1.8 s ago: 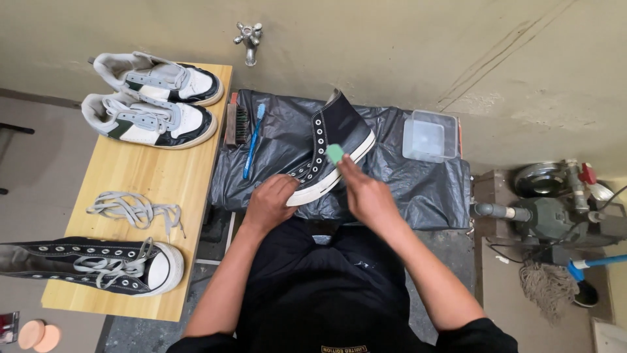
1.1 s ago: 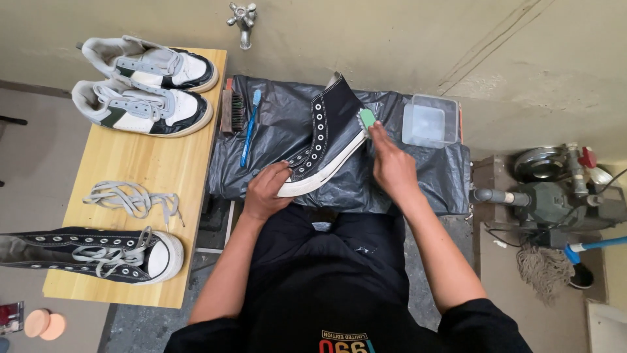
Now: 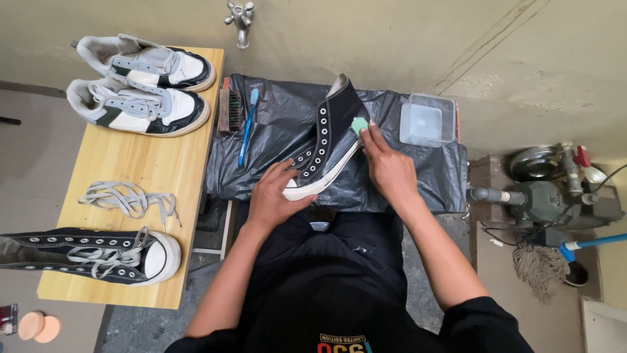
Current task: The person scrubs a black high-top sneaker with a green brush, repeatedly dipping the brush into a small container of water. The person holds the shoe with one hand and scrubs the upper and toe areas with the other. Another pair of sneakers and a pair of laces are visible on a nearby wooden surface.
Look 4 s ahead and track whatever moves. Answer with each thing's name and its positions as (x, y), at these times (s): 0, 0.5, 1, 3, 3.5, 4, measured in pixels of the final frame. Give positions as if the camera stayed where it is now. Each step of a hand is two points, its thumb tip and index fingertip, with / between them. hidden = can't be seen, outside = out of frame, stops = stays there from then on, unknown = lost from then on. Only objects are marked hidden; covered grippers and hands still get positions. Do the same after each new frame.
black high-top sneaker without laces: (332, 143) (339, 156) (339, 154) (326, 155) stops
green scrub brush: (361, 127) (357, 165) (342, 178) (355, 174) (347, 164) (366, 144)
left hand: (315, 197)/(298, 173) (320, 208)/(308, 182) (319, 178)/(314, 181) (313, 317)/(296, 303) unknown
right hand: (370, 154)/(363, 132) (369, 183)/(360, 168) (354, 201)/(342, 182) (366, 196)/(358, 174) (353, 186)/(349, 166) (367, 167)/(365, 146)

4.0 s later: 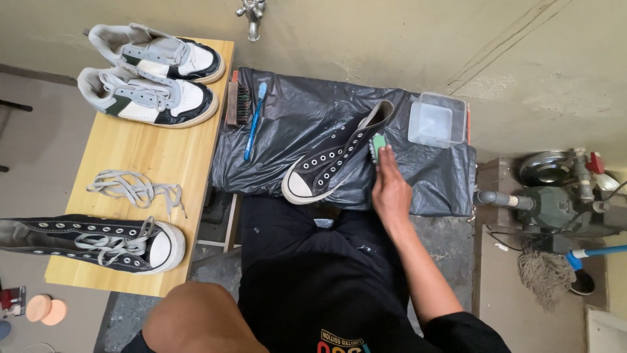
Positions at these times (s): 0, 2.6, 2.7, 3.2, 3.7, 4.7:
green scrub brush: (378, 147) (385, 150) (385, 144) (354, 182) (343, 160) (352, 172)
right hand: (378, 170)/(377, 149) (383, 170)/(385, 151) (383, 167)/(385, 147) (363, 200)/(359, 182) (354, 184)/(345, 165) (372, 187)/(359, 174)

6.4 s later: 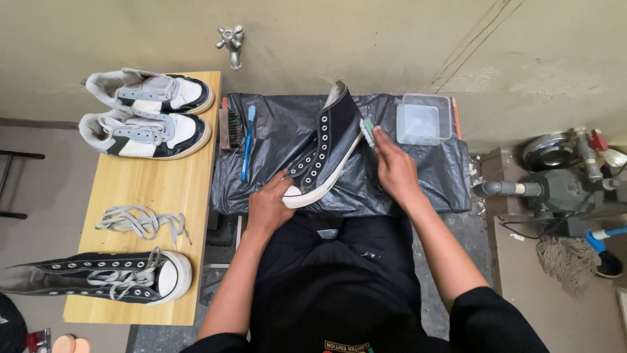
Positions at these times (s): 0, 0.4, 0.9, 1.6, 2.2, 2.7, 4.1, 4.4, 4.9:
black high-top sneaker without laces: (328, 149) (329, 145) (324, 140) (323, 137) (323, 136) (324, 138) (319, 138) (322, 137) (316, 134)
green scrub brush: (368, 130) (328, 172) (356, 117) (359, 107) (347, 148) (427, 119) (356, 113) (329, 150) (350, 112)
right hand: (377, 152)/(370, 132) (349, 194)/(330, 175) (365, 139)/(357, 120) (368, 129)/(360, 110) (365, 168)/(355, 148) (437, 135)/(428, 130) (369, 135)/(357, 120) (349, 165)/(337, 155) (368, 132)/(355, 118)

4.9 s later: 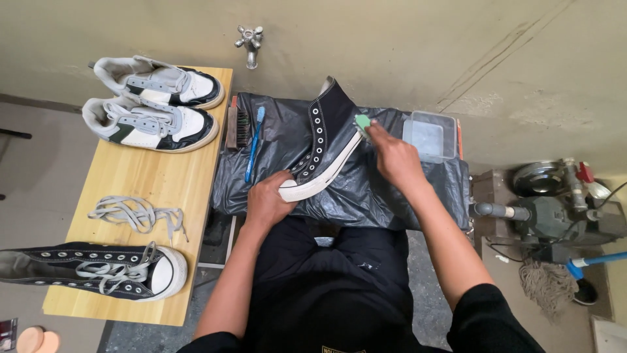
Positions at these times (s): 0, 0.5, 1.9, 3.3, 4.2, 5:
black high-top sneaker without laces: (326, 142) (331, 145) (330, 145) (341, 164) stops
green scrub brush: (363, 124) (370, 127) (351, 148) (333, 197) (334, 197) (344, 201)
left hand: (298, 198)/(294, 182) (297, 198)/(295, 183) (297, 197)/(296, 183) (305, 215)/(312, 194) (325, 197)/(322, 191) (325, 194)/(322, 190)
right hand: (379, 145)/(367, 130) (388, 148)/(375, 129) (373, 166)/(359, 148) (350, 221)/(336, 202) (348, 219)/(336, 201) (362, 212)/(348, 194)

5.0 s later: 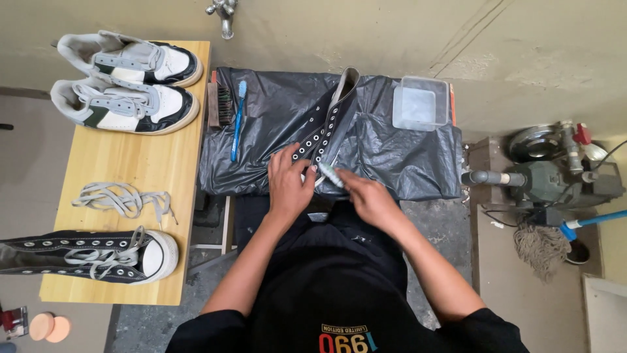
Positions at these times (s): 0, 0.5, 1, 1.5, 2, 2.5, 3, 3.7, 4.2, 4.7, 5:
green scrub brush: (331, 175) (326, 164) (337, 149) (357, 139) (342, 106) (326, 144) (334, 104) (349, 119) (325, 174) (335, 142) (336, 160)
left hand: (312, 169)/(309, 166) (312, 159)/(314, 160) (313, 158)/(313, 166) (318, 163)/(316, 157) (336, 136)/(333, 131) (321, 121)/(319, 121) (328, 121)/(328, 119) (327, 124)/(334, 131) (320, 127)/(327, 134) stops
right hand: (350, 185)/(335, 168) (348, 187)/(331, 169) (353, 171)/(339, 153) (365, 160)/(359, 139) (348, 134)/(344, 112) (337, 174)/(325, 151) (350, 132)/(337, 113) (363, 147)/(349, 128) (350, 190)/(332, 179) (348, 169)/(334, 150) (354, 177)/(339, 164)

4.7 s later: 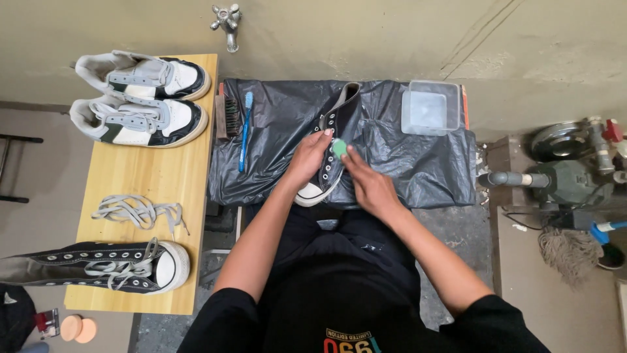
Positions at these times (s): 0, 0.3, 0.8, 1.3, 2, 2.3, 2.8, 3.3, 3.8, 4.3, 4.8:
green scrub brush: (340, 149) (341, 168) (337, 146) (350, 126) (355, 139) (329, 186) (344, 130) (334, 169) (328, 172) (335, 145) (347, 141)
left hand: (328, 134)/(335, 140) (328, 132)/(336, 140) (321, 123)/(330, 146) (325, 131)/(332, 149) (323, 132)/(329, 151) (326, 135)/(334, 140) (324, 133)/(333, 147) (321, 132)/(330, 147) (308, 122)/(326, 142) (303, 125)/(331, 145) (302, 124)/(335, 122)
right hand: (354, 176)/(339, 157) (360, 185)/(344, 172) (355, 169)/(338, 155) (364, 153)/(350, 134) (368, 163)/(355, 144) (350, 209)/(331, 193) (356, 158)/(345, 139) (356, 183)/(338, 170) (351, 192)/(331, 180) (353, 170)/(338, 153) (359, 166)/(348, 149)

